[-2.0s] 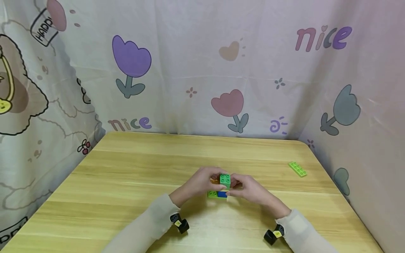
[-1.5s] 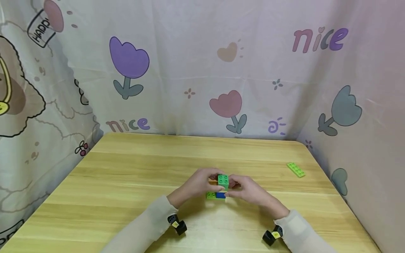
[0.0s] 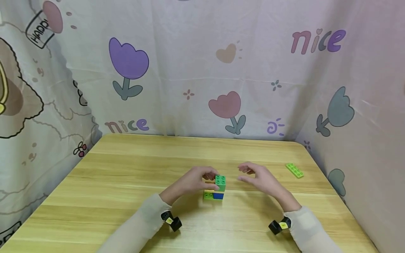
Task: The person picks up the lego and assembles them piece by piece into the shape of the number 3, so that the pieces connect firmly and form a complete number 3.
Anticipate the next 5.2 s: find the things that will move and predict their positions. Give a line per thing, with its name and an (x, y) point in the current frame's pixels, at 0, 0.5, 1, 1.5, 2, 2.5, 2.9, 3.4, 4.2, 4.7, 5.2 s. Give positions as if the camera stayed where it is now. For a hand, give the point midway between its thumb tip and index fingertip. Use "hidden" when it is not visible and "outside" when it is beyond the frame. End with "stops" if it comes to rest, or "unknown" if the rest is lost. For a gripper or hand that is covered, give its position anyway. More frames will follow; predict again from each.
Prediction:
lime green flat lego plate: (294, 170) (294, 170) (294, 170) (293, 169) (292, 169) (295, 168) (295, 169) (294, 169) (292, 168) (286, 164) (278, 160)
right hand: (235, 173) (242, 170) (259, 168) (274, 165) (282, 166) (292, 169) (296, 172) (297, 173) (292, 171) (286, 167) (280, 163)

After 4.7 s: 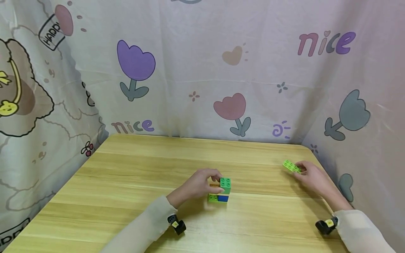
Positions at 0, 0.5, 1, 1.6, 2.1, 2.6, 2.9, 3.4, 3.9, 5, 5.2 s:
lime green flat lego plate: (292, 167) (284, 162) (276, 160) (264, 161) (251, 164) (239, 170) (233, 172) (227, 177) (223, 180) (220, 180) (220, 180)
right hand: (292, 171) (285, 166) (277, 164) (265, 165) (251, 168) (239, 174) (232, 177) (226, 181) (222, 183) stops

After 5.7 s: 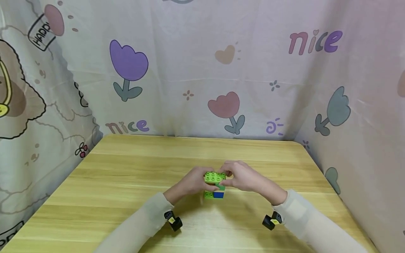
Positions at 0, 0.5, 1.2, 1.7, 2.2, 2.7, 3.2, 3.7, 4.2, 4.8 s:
multicolored lego stack: (218, 192) (217, 192) (217, 191) (217, 191) (216, 191) (216, 191) (216, 191) (217, 189) (217, 182) (217, 174)
lime green flat lego plate: (215, 177) (215, 178) (216, 178) (216, 178) (216, 178) (216, 178) (215, 178) (215, 174) (216, 165) (215, 158)
left hand: (213, 187) (213, 187) (213, 183) (209, 181) (207, 180) (204, 185) (203, 191) (204, 189) (205, 180) (205, 174)
right hand: (214, 182) (214, 182) (215, 181) (217, 181) (218, 186) (218, 188) (218, 189) (218, 186) (219, 179) (220, 166)

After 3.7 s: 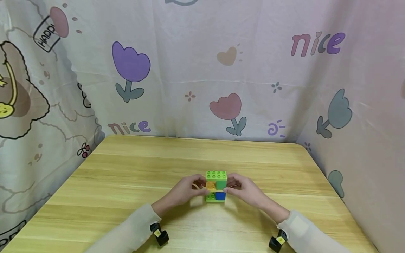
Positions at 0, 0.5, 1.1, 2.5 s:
multicolored lego stack: (218, 190) (218, 183) (218, 175) hidden
lime green flat lego plate: (216, 175) (217, 166) (217, 159) hidden
left hand: (205, 190) (206, 181) (207, 175) unknown
right hand: (219, 187) (220, 180) (221, 167) unknown

